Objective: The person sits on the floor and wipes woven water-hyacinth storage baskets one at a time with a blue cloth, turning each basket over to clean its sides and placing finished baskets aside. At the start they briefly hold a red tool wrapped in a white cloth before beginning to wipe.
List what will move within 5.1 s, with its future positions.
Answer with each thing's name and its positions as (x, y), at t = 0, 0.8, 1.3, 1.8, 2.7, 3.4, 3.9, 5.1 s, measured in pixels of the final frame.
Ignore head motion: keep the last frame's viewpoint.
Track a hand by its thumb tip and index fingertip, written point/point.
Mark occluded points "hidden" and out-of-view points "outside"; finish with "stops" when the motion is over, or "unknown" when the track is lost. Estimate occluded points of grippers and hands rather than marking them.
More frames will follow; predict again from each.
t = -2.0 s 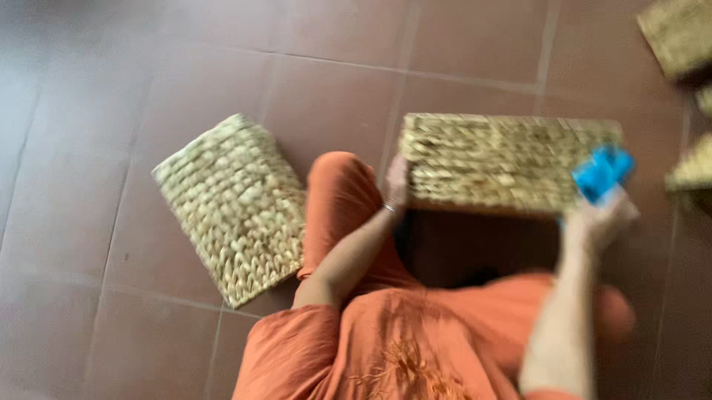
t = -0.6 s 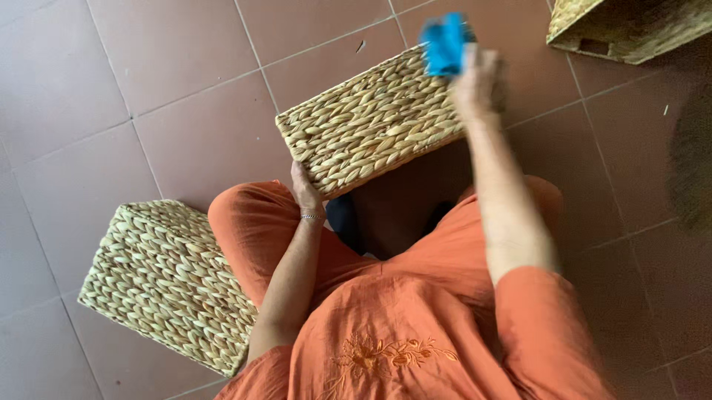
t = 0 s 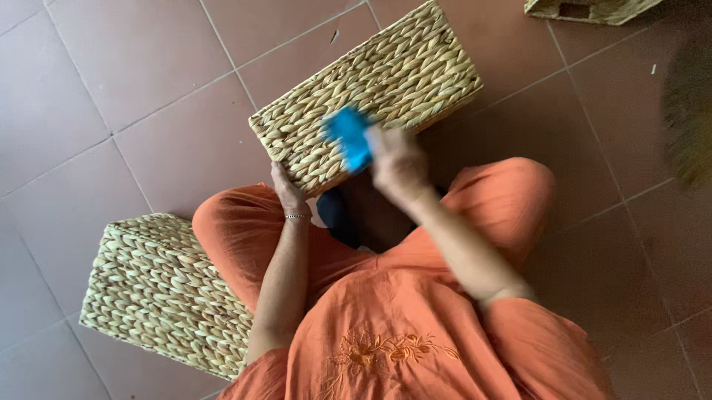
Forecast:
woven water-hyacinth basket: (365, 98) (362, 100) (360, 99) (372, 49) (390, 84) (388, 110) (390, 111) (394, 69)
blue cloth: (350, 137) (357, 126) (486, 52) outside (350, 109) (425, 13) (376, 0) (362, 180)
left hand: (269, 156)/(278, 144) (267, 155)/(277, 141) (272, 152)/(282, 141) (298, 127)/(313, 123) (297, 95)/(306, 96) (320, 120)/(333, 133) (320, 127)/(333, 143) (320, 106)/(337, 108)
right hand: (377, 143)/(369, 139) (386, 140)/(376, 119) (482, 40)/(482, 38) (472, 40)/(505, 9) (385, 126)/(377, 98) (433, 45)/(454, 1) (406, 6)/outside (397, 174)/(379, 160)

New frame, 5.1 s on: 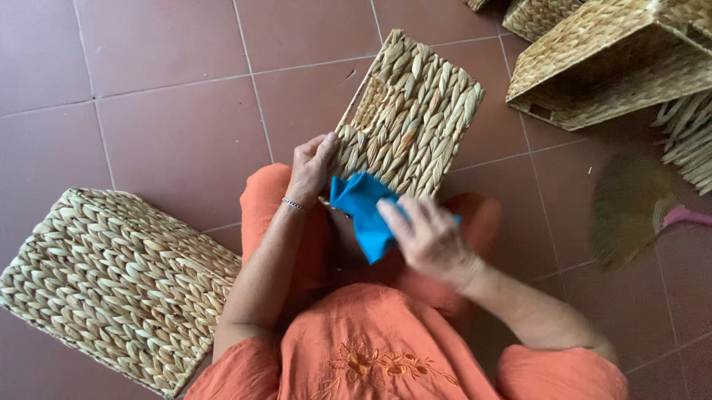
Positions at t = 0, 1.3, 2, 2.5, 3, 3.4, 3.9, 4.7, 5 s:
woven water-hyacinth basket: (405, 122) (388, 118) (398, 131) (381, 150) (381, 140) (389, 129) (384, 163) (379, 182) (405, 122)
blue cloth: (366, 210) (334, 183) (328, 188) (407, 64) (440, 77) (344, 210) (458, 91) (441, 111) (385, 155)
left hand: (332, 135)/(345, 141) (305, 138)/(315, 142) (312, 152)/(318, 163) (313, 151)/(324, 152) (308, 143)/(320, 151) (303, 140)/(317, 144) (306, 163)/(315, 174) (353, 108)/(352, 125) (338, 168)/(336, 175)
right hand: (398, 212)/(386, 195) (367, 194)/(359, 172) (362, 200)/(350, 176) (422, 84)/(426, 68) (463, 83)/(462, 72) (373, 220)/(362, 200) (461, 104)/(464, 90) (450, 132)/(459, 104) (405, 178)/(403, 146)

